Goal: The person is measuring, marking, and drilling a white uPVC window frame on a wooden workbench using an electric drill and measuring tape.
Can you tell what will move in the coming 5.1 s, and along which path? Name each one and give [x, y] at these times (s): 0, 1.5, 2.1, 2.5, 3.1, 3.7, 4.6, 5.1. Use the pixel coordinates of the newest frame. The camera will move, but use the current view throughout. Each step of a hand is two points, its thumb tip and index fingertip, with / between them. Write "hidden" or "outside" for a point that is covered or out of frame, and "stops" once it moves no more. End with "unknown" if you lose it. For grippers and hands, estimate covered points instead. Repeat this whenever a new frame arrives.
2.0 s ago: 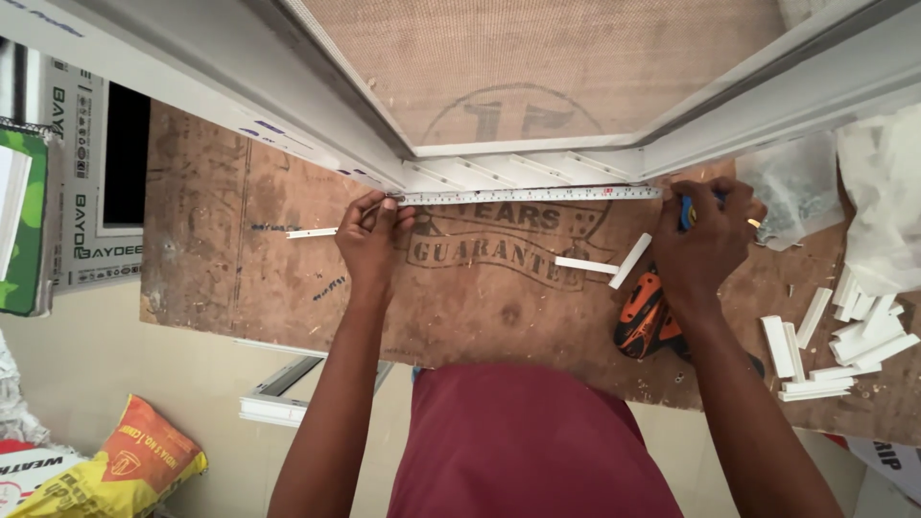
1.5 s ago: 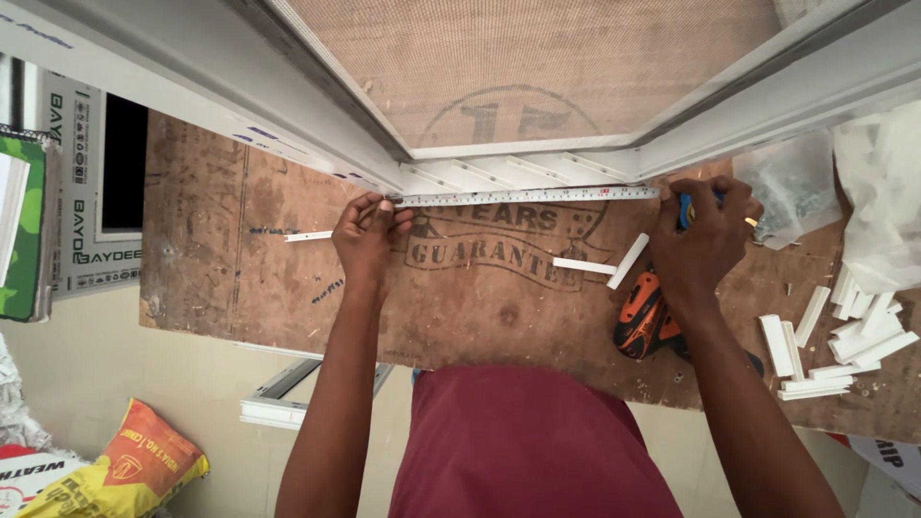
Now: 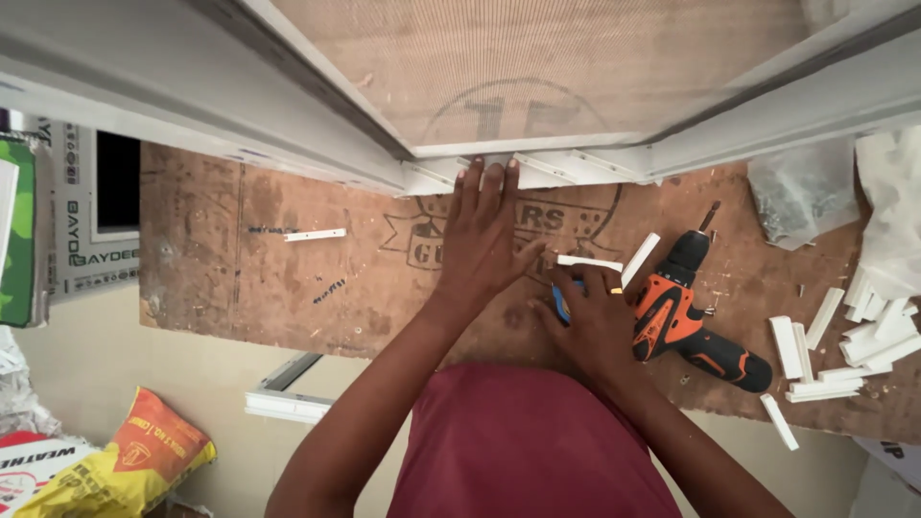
orange and black cordless drill: [679, 317] [679, 317] [679, 317] [679, 317] [679, 317] [666, 314] [570, 185] [556, 169]
left hand: [544, 244]/[510, 163] [534, 243]/[514, 166] [533, 243]/[512, 165] [528, 243]/[508, 165] [520, 226]/[510, 166] [535, 231]/[508, 165] stops
right hand: [538, 304]/[553, 270] [728, 305]/[731, 290] [734, 256]/[733, 247] [716, 198]/[715, 191] [715, 259]/[729, 227] [667, 360]/[676, 280] [580, 221]/[617, 163] [568, 202]/[607, 154]

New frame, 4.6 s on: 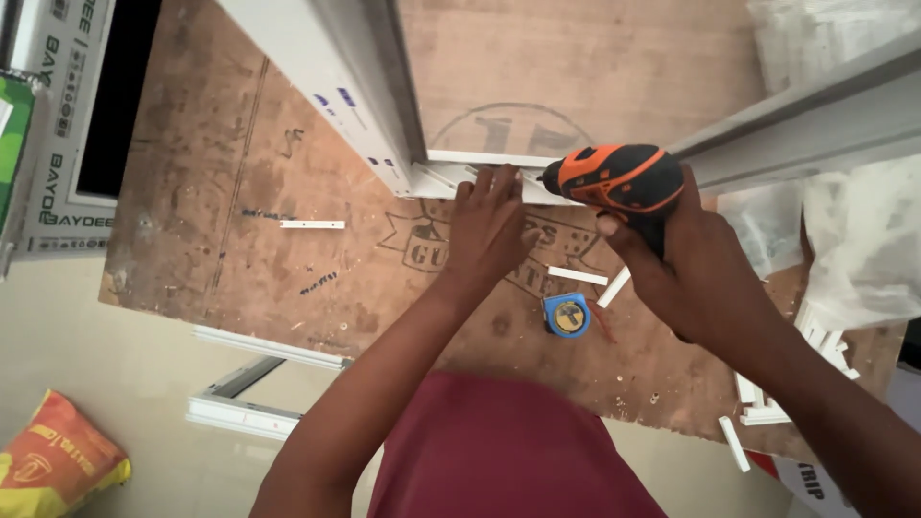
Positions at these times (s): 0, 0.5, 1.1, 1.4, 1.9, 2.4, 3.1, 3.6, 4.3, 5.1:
orange and black cordless drill: [619, 184] [607, 171] [603, 164] [604, 163] [607, 164] [606, 162] stops
right hand: [607, 226]/[645, 177] [595, 208]/[632, 168] [589, 204]/[629, 164] [587, 201]/[630, 161] [590, 204]/[634, 163] [590, 203]/[633, 162] [590, 198]/[631, 159] stops

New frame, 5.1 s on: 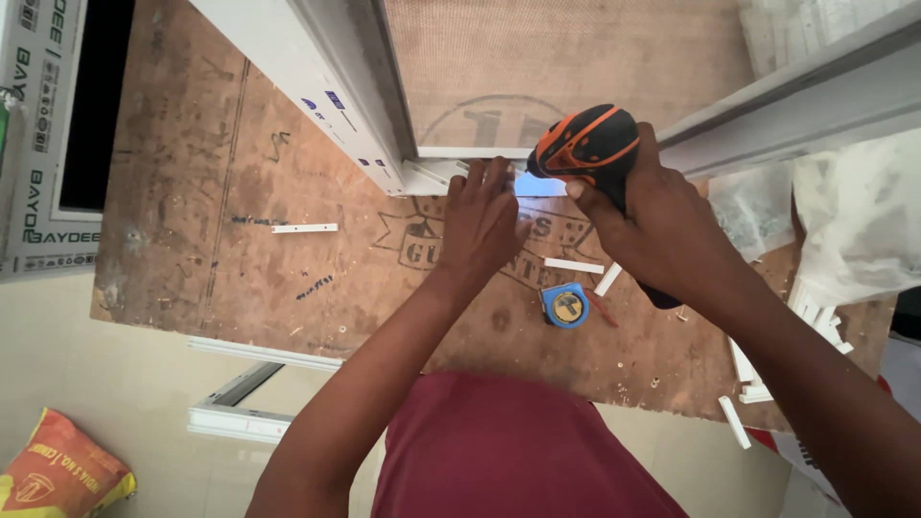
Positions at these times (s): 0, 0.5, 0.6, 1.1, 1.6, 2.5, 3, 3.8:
orange and black cordless drill: [590, 151] [593, 152] [593, 152] [592, 153] [590, 157] [587, 154] [581, 156] [729, 220]
left hand: [527, 227]/[508, 191] [525, 227]/[505, 186] [525, 226]/[504, 183] [526, 226]/[504, 177] [527, 227]/[505, 174] [525, 228]/[506, 174] [525, 226]/[503, 181] [500, 215]/[503, 173]
right hand: [575, 187]/[619, 147] [575, 188]/[622, 147] [574, 188]/[623, 146] [574, 193]/[623, 151] [572, 195]/[619, 153] [570, 197]/[614, 156] [567, 198]/[612, 154] [688, 263]/[701, 216]

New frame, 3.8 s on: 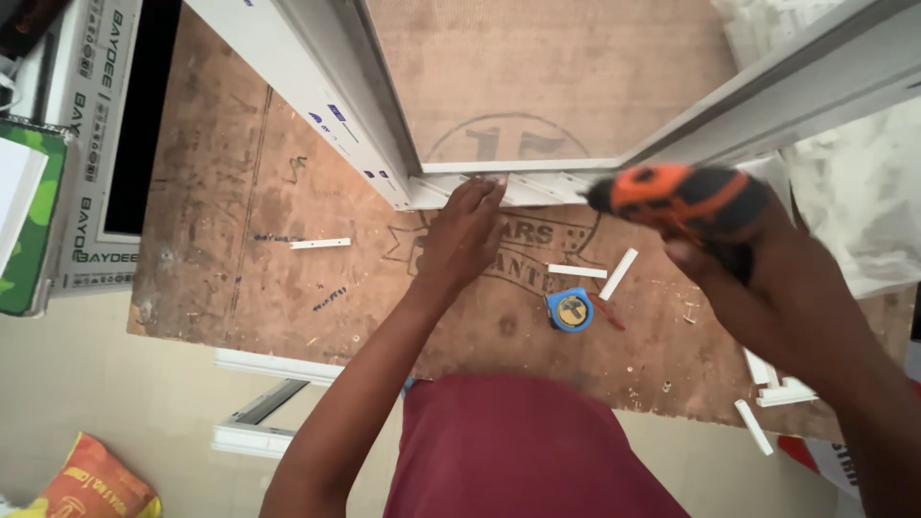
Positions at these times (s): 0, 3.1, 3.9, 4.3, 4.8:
white uPVC window frame with mesh: [521, 107] [483, 95] [510, 42] [529, 4] [419, 30]
blue tape measure: [570, 309] [570, 309] [579, 287] [576, 288] [591, 282]
orange and black cordless drill: [688, 204] [675, 330] stops
left hand: [503, 223]/[502, 183] [465, 326]/[405, 289] unknown

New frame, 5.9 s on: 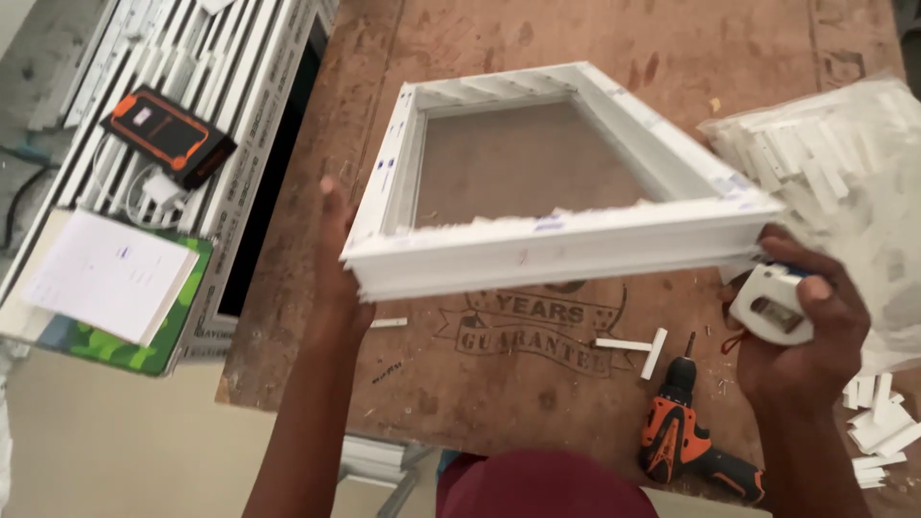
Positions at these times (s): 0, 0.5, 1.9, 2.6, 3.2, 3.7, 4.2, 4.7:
white uPVC window frame with mesh: [535, 176] [544, 164] [531, 237] stops
blue tape measure: [777, 302] [789, 293] [670, 414] [533, 421] [579, 375] [574, 364] [569, 356] [540, 209]
left hand: [364, 182]/[413, 199] [336, 170]/[390, 165] [442, 333]/[426, 300] [528, 431]/[523, 423] [436, 380]/[430, 380] [434, 382]/[431, 385] [434, 380]/[431, 384] [418, 252]/[415, 252]
right hand: [818, 288]/[781, 259] [842, 283]/[802, 256] [685, 399]/[667, 393] [534, 453]/[538, 410] [588, 398]/[592, 382] [588, 393]/[584, 379] [587, 388]/[582, 375] [570, 245]/[567, 238]

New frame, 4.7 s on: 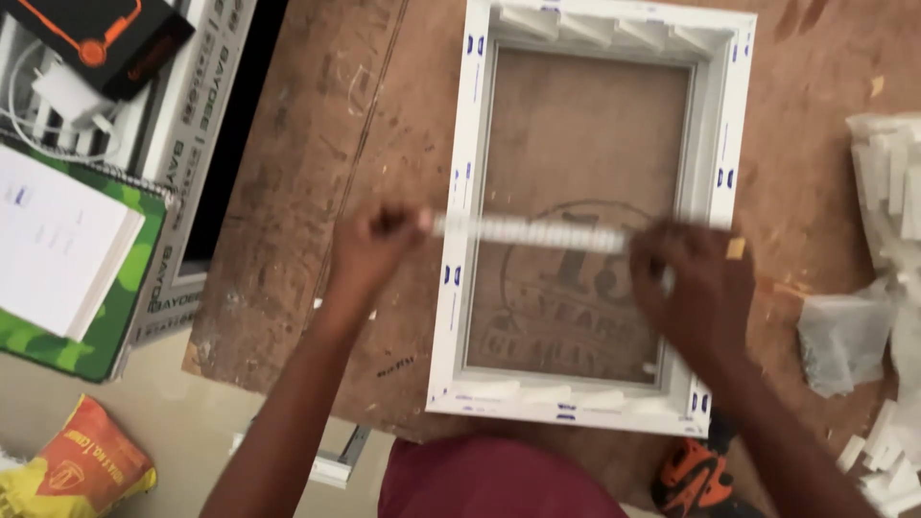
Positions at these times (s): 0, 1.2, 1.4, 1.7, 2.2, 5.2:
blue tape measure: [655, 252] [663, 41] [662, 42] [662, 39] [665, 41] [624, 491]
left hand: [425, 222]/[419, 218] [466, 17]/[461, 21] [466, 18]/[461, 21] [466, 18]/[462, 24] [466, 19]/[461, 26] outside
right hand: [639, 259]/[639, 250] [661, 55]/[656, 53] [663, 52]/[658, 52] [660, 51]/[656, 53] [664, 49]/[657, 53] [598, 463]/[621, 448]

